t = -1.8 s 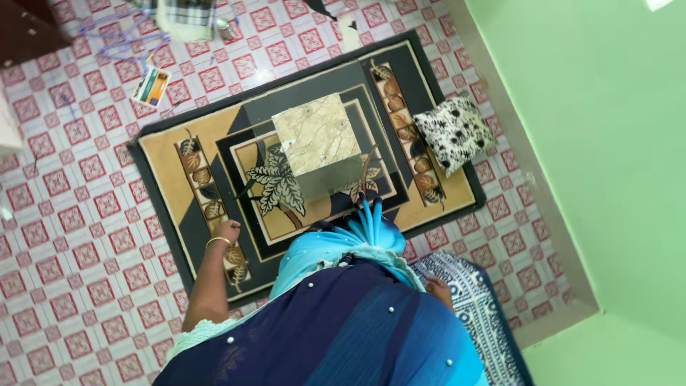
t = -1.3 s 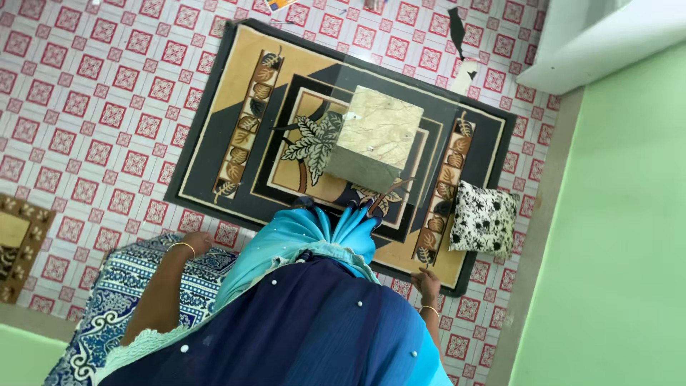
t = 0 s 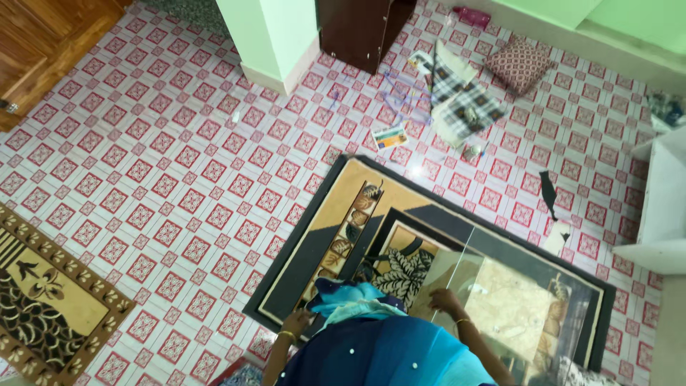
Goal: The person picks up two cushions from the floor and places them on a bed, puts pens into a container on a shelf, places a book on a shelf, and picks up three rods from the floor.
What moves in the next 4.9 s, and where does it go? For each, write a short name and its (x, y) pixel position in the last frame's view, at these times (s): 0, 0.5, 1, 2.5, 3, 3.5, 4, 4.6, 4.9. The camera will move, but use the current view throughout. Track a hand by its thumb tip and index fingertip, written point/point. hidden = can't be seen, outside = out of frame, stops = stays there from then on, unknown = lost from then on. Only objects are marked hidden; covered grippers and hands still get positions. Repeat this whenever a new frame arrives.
left hand: (312, 312)/(316, 310) (293, 257)/(292, 258) (315, 145)/(313, 152) (501, 80)/(500, 83) (560, 77)/(557, 80) (589, 79)/(586, 81) (617, 38)/(613, 41) (620, 42)/(615, 46) (668, 41)/(660, 46)
right hand: (426, 294)/(422, 290) (430, 230)/(427, 226) (437, 221)/(434, 219) (569, 180)/(563, 181) (640, 166)/(633, 167) outside outside outside outside

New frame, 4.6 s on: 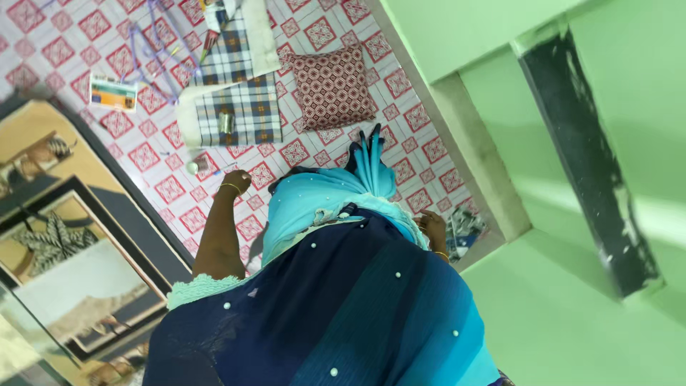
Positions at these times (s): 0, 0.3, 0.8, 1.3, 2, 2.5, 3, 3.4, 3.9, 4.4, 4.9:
red and white patterned cushion: (332, 88) (332, 88) (332, 88) (332, 88) (332, 88) (362, 117) (351, 112) (319, 79) (211, 106) (211, 208) (110, 231)
left hand: (255, 176)/(256, 175) (287, 217)/(286, 213) (279, 183)/(280, 180) (320, 164)/(318, 162) (325, 121)/(321, 120) unknown
right hand: (422, 215)/(419, 207) (462, 173)/(455, 171) (407, 125)/(400, 122) (412, 67)/(403, 69) (372, 82)/(366, 81) (364, 90)/(368, 83) (361, 72)/(368, 64) (348, 41)/(352, 34) outside (137, 210)/(113, 190) (31, 238)/(22, 239)

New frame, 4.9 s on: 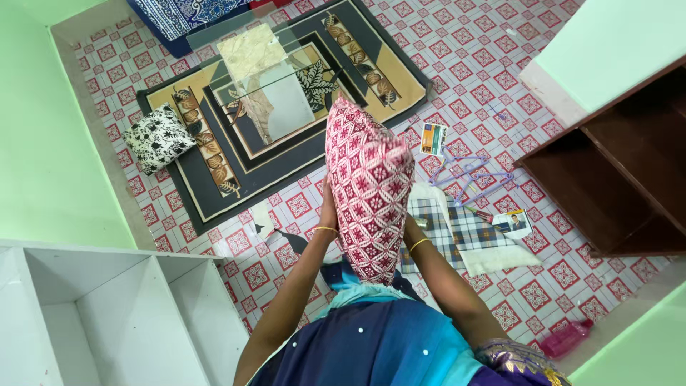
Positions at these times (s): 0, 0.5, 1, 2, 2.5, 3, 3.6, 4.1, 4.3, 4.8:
red and white patterned cushion: (369, 188) (340, 98) (315, 35) outside outside (328, 9) (332, 53) (335, 20) (333, 40) (333, 25)
left hand: (327, 181)/(330, 172) (294, 108)/(295, 105) (295, 56)/(299, 55) outside outside (297, 7)/outside (308, 39)/(302, 25) (293, 9)/outside (306, 33)/(298, 20) outside
right hand: (404, 178)/(394, 162) (393, 87)/(383, 85) (336, 17)/(334, 17) outside outside (346, 22)/(336, 29) (345, 34)/(335, 41) (353, 15)/(343, 21) (348, 26)/(338, 33) (340, 16)/(330, 23)

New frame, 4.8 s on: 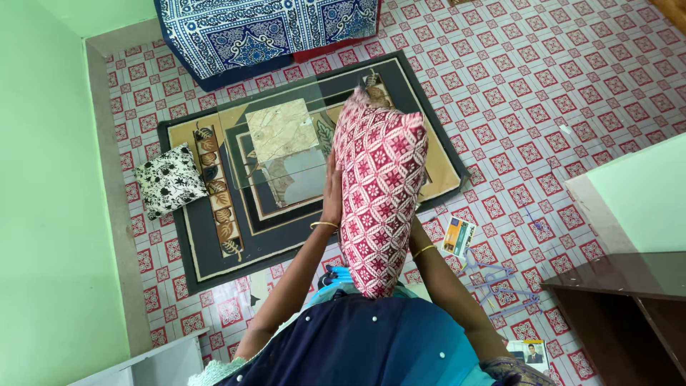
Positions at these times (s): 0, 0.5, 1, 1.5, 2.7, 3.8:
red and white patterned cushion: (377, 188) (383, 167) (401, 156) (419, 179) (332, 146) (455, 34)
left hand: (335, 161)/(330, 142) (329, 150)/(323, 131) (317, 145)/(305, 118) (347, 158)/(327, 130) (276, 162)/(266, 141) (399, 51)/(388, 25)
right hand: (387, 178)/(374, 171) (396, 168)/(382, 159) (414, 165)/(400, 155) (417, 181)/(404, 172) (406, 150)/(397, 148) (514, 41)/(507, 48)

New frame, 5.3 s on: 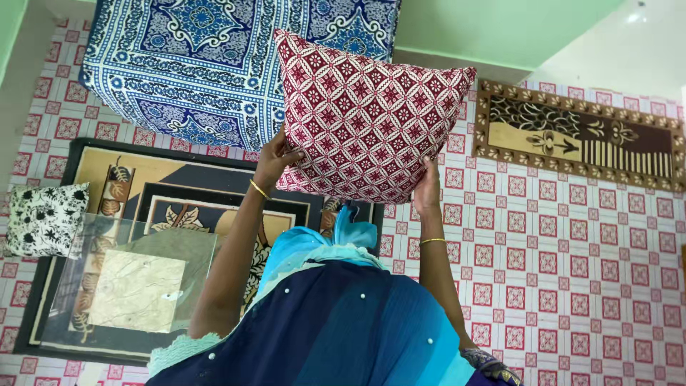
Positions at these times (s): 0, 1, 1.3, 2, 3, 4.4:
red and white patterned cushion: (367, 120) (346, 33) (350, 13) (350, 0) stops
left hand: (302, 158)/(291, 120) (292, 48)/(288, 25) (307, 31)/(299, 10) (339, 28)/(330, 6) (260, 110)/(262, 108) (309, 285)/(305, 286)
right hand: (424, 159)/(423, 154) (391, 56)/(393, 51) (391, 35)/(395, 26) (351, 25)/(368, 4) (377, 128)/(376, 129) (302, 138)/(301, 143)

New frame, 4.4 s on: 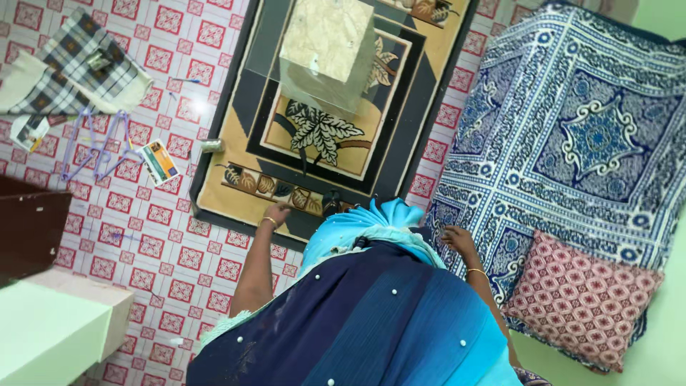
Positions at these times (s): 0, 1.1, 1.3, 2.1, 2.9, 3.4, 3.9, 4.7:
left hand: (294, 208)/(294, 202) (275, 224)/(274, 221) (230, 214)/(229, 210) (111, 103)/(114, 102) outside outside outside outside
right hand: (444, 228)/(439, 224) (287, 121)/(284, 124) (290, 91)/(289, 92) outside outside outside outside outside

